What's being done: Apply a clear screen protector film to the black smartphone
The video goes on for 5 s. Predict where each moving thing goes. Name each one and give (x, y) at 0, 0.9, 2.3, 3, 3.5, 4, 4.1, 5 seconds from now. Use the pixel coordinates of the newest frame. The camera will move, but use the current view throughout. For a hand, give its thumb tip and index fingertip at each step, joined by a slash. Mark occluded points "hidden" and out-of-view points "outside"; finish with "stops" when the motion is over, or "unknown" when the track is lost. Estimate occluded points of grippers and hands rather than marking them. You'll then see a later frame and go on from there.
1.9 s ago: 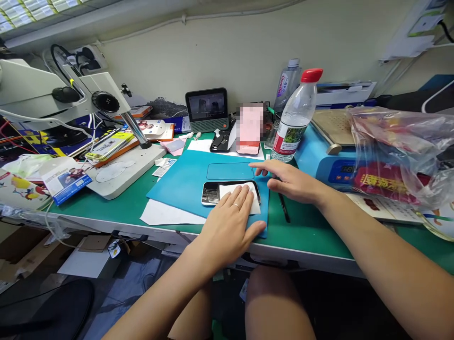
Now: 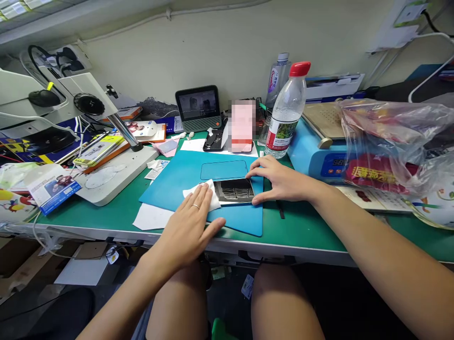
white cleaning wipe: (201, 195) hidden hidden (176, 188) hidden hidden hidden hidden
clear screen protector with black rim: (224, 170) (224, 170) (230, 177) (229, 187) (225, 189) stops
left hand: (225, 218)/(213, 189) (199, 171)/(194, 162) (227, 168)/(224, 179) (226, 198)/(227, 174) (220, 206)/(219, 175) (209, 204)/(208, 179) stops
right hand: (251, 205)/(244, 181) (248, 173)/(244, 163) (249, 174)/(243, 175) (247, 201)/(236, 170) (246, 204)/(240, 179) stops

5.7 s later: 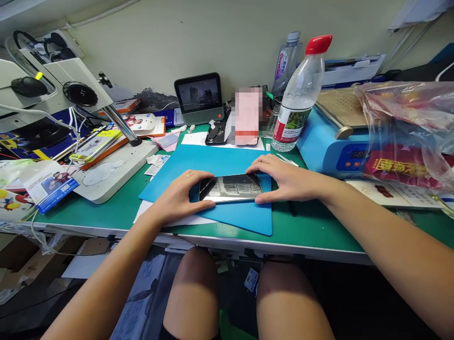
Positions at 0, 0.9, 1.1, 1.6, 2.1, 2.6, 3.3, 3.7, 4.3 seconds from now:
white cleaning wipe: hidden hidden hidden hidden hidden hidden (196, 183) (208, 184) (242, 181)
left hand: (216, 202)/(214, 178) (215, 204)/(215, 173) (211, 202)/(212, 171) (212, 200)/(213, 176) (213, 201)/(216, 180) (207, 190)/(211, 181) (195, 190)/(199, 191) (205, 189)/(208, 191) (233, 186)/(239, 187)
right hand: (255, 203)/(244, 175) (254, 202)/(244, 174) (255, 203)/(244, 174) (253, 191)/(245, 175) (258, 188)/(247, 176) (259, 185)/(245, 175) (250, 177)/(242, 174) (256, 167)/(243, 174) (263, 163)/(243, 172)

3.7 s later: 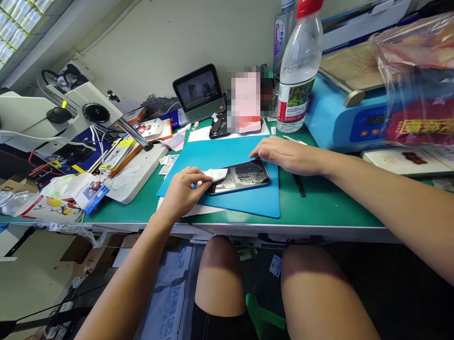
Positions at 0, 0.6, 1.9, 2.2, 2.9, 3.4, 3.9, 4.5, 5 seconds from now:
white cleaning wipe: (214, 176) (247, 168) (211, 179) (210, 183) (211, 181) (215, 184) (213, 183) (216, 176) (213, 183)
left hand: (212, 180)/(215, 182) (238, 174)/(245, 174) (214, 197)/(216, 180) (210, 196)/(215, 187) (226, 205)/(222, 182) (228, 208)/(223, 183) (221, 203)/(223, 185) (222, 196)/(222, 178) (220, 201)/(221, 181)
right hand: (257, 152)/(249, 162) (262, 146)/(248, 159) (261, 144)/(246, 155) (261, 144)/(246, 154) (260, 144)/(246, 155) (258, 166)/(244, 157) (263, 155)/(244, 157) (267, 151)/(245, 156) (265, 151)/(245, 157)

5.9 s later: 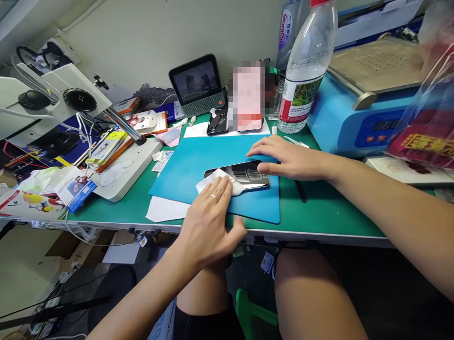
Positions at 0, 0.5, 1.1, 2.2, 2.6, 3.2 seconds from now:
white cleaning wipe: (221, 184) (241, 164) (217, 185) (215, 184) (247, 174) (210, 177)
left hand: (235, 215)/(233, 182) (263, 178)/(254, 163) (234, 216)/(230, 182) (234, 212)/(228, 181) (273, 205)/(260, 169) (221, 199)/(214, 174)
right hand: (256, 168)/(244, 160) (266, 150)/(245, 157) (256, 185)/(243, 157) (269, 148)/(242, 156) (264, 151)/(245, 156) (263, 153)/(245, 157)

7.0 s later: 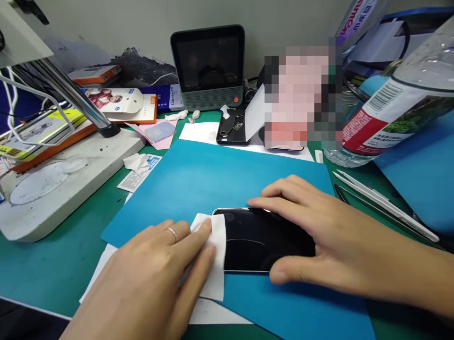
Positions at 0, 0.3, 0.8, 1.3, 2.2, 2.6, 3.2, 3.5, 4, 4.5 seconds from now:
white cleaning wipe: (210, 255) (194, 252) (198, 227) (201, 206) (199, 203) (201, 201) (198, 198) (200, 201) stops
clear screen protector with black rim: (266, 240) (266, 240) (266, 240) (259, 236) (258, 237) (256, 239) stops
left hand: (201, 247)/(211, 227) (191, 234)/(183, 250) (229, 277)/(205, 225) (225, 267)/(211, 223) (225, 266)/(212, 216) (228, 270)/(208, 222) (228, 265)/(205, 221) (230, 268)/(205, 226) stops
right hand: (265, 275)/(249, 210) (266, 271)/(245, 212) (257, 240)/(229, 225) (227, 210)/(209, 212) (226, 208)/(208, 213) (221, 207)/(208, 214) stops

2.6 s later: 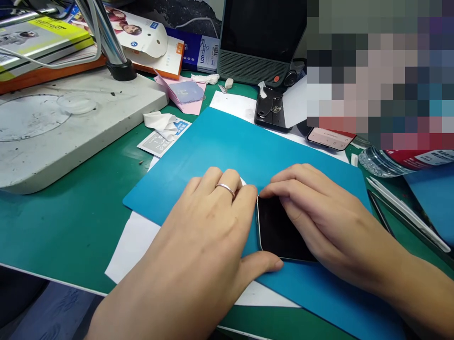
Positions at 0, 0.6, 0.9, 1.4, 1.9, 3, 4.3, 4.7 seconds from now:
clear screen protector with black rim: (294, 230) (293, 233) (295, 232) (296, 231) (297, 233) (294, 224) (332, 215) (319, 198)
left hand: (273, 258)/(255, 208) (272, 252)/(250, 206) (274, 255)/(249, 211) (274, 255)/(250, 215) (274, 254)/(250, 212) (283, 258)/(275, 208) (314, 206)/(275, 202) (306, 188)/(277, 172)
right hand: (282, 195)/(258, 199) (278, 195)/(260, 198) (274, 193)/(262, 198) (275, 192)/(261, 196) (275, 192)/(262, 197) (291, 190)/(274, 198) (428, 241)/(324, 196) (415, 176)/(368, 185)

